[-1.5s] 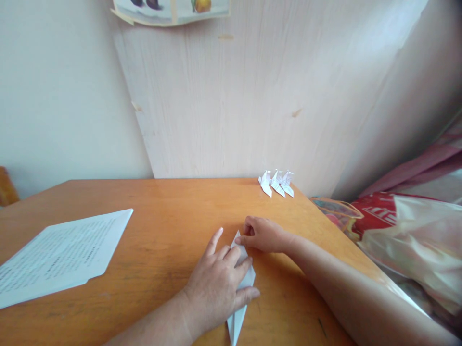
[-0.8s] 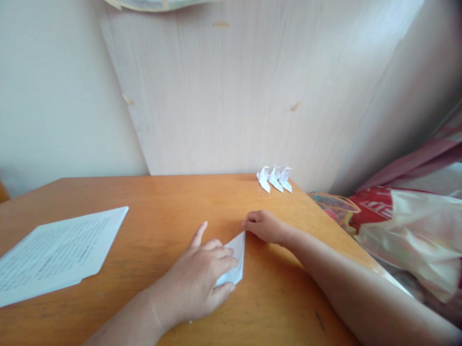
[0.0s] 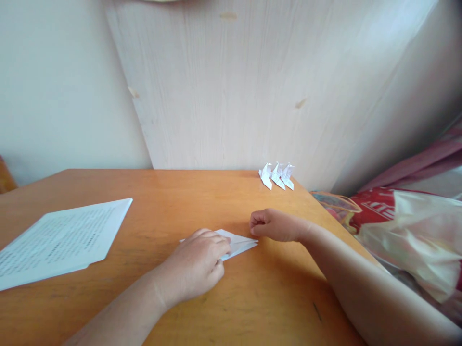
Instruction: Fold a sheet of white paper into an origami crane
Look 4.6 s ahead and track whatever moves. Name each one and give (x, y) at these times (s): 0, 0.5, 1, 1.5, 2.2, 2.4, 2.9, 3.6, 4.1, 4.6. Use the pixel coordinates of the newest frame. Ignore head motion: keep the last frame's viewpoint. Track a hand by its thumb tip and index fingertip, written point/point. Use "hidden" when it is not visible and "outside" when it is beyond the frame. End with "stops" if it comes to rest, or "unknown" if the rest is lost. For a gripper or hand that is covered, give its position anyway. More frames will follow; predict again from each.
left hand: (216, 261)/(231, 264) (220, 250)/(229, 254) (225, 253)/(230, 253) (226, 252)/(231, 249) (225, 243)/(229, 246) (225, 248)/(229, 253) (223, 253)/(236, 251) (217, 250)/(235, 251) (212, 253)/(229, 251) (213, 252)/(231, 243)
right hand: (257, 233)/(256, 235) (251, 233)/(254, 236) (249, 241)/(252, 239) (253, 239)/(251, 237) (253, 228)/(250, 225) (250, 224)/(251, 227) (248, 236)/(252, 238) (248, 248)/(254, 241) stops

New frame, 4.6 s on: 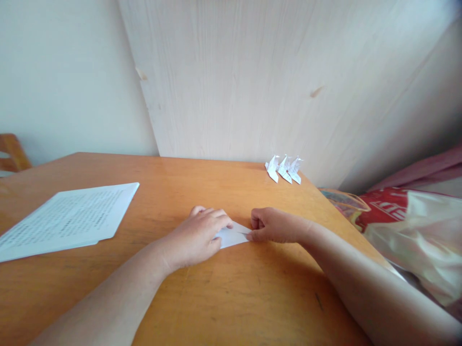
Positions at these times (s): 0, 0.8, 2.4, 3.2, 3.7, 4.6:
folded white origami paper: (229, 235) (234, 232) (237, 233) (237, 231) (237, 231) (230, 236)
left hand: (216, 238)/(235, 231) (222, 243)/(256, 239) (224, 240)/(238, 240) (229, 240)/(246, 238) (231, 239)/(244, 239) (217, 235)/(236, 231)
right hand: (252, 238)/(257, 232) (258, 234)/(262, 232) (262, 238)/(264, 233) (266, 238)/(265, 234) unknown

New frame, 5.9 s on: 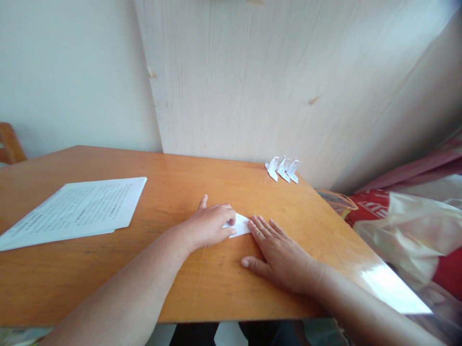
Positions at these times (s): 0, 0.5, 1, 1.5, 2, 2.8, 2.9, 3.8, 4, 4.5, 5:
left hand: (233, 230)/(232, 229) (233, 233)/(233, 228) (236, 232)/(233, 229) (240, 230)/(234, 229) (246, 227)/(236, 229) (240, 229)/(247, 224) (240, 228)/(246, 225) (240, 228)/(246, 225) (239, 228)/(247, 224) (240, 228)/(247, 224) (239, 228)/(244, 218)

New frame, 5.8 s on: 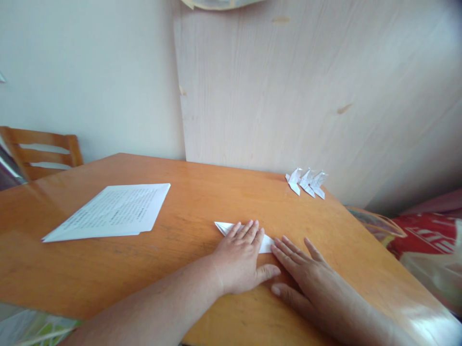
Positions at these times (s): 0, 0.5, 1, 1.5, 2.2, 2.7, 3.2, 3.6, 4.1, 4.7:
folded white origami paper: (247, 236) (256, 240) stops
left hand: (281, 269)/(265, 232) (249, 237)/(253, 223) (256, 242)/(251, 244) (256, 243)/(254, 242) (254, 245)/(253, 241) (255, 245)/(252, 240) (260, 250)/(256, 239) (262, 248)/(258, 231) (261, 248)/(258, 233) (262, 249)/(257, 239)
right hand: (276, 290)/(268, 249) (276, 285)/(268, 259) (265, 318)/(260, 286) (265, 223)/(263, 228) (251, 214)/(255, 216) (252, 214)/(255, 216) (252, 214)/(255, 216) (252, 214)/(254, 215) (255, 204)/(254, 209) (254, 204)/(253, 204)

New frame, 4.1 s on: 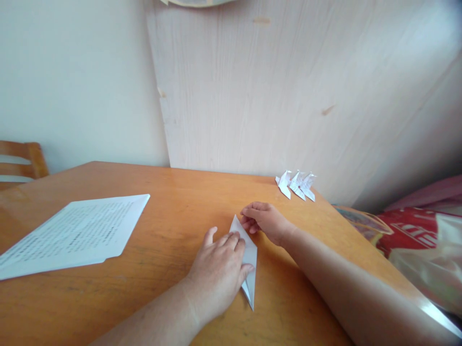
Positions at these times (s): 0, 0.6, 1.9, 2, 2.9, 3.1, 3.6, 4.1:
folded white origami paper: (248, 258) (249, 258) (252, 260) (257, 265) (243, 265) stops
left hand: (252, 265)/(248, 246) (252, 266)/(247, 253) (251, 264)/(248, 257) (256, 273)/(250, 262) (231, 247)/(232, 247) (225, 234)/(227, 235) (230, 231)/(225, 241) (230, 231)/(226, 239)
right hand: (244, 213)/(243, 219) (243, 214)/(242, 214) (250, 226)/(244, 226) (250, 230)/(242, 229) (254, 267)/(240, 254) (254, 269)/(242, 260) stops

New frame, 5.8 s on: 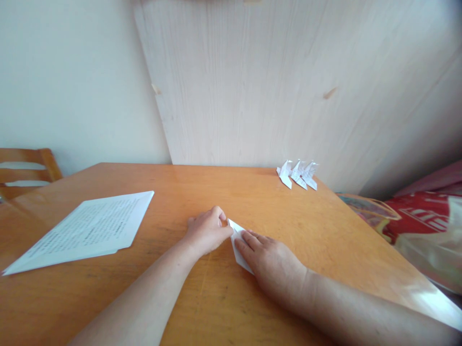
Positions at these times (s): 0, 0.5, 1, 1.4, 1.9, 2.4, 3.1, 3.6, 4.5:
folded white origami paper: (239, 252) (239, 252) (239, 251) (239, 251) (239, 251) (241, 253) (258, 258) stops
left hand: (228, 228)/(223, 223) (228, 224)/(222, 221) (222, 218)/(222, 220) (232, 223)/(226, 220) (229, 220)/(227, 218) (233, 219)/(229, 210) (236, 212)/(229, 205) (240, 214)/(236, 217) (231, 207)/(231, 211)
right hand: (252, 256)/(240, 250) (251, 257)/(239, 249) (251, 257)/(238, 247) (250, 256)/(238, 247) (252, 256)/(238, 247) (254, 251)/(236, 231) (246, 242)/(246, 245) stops

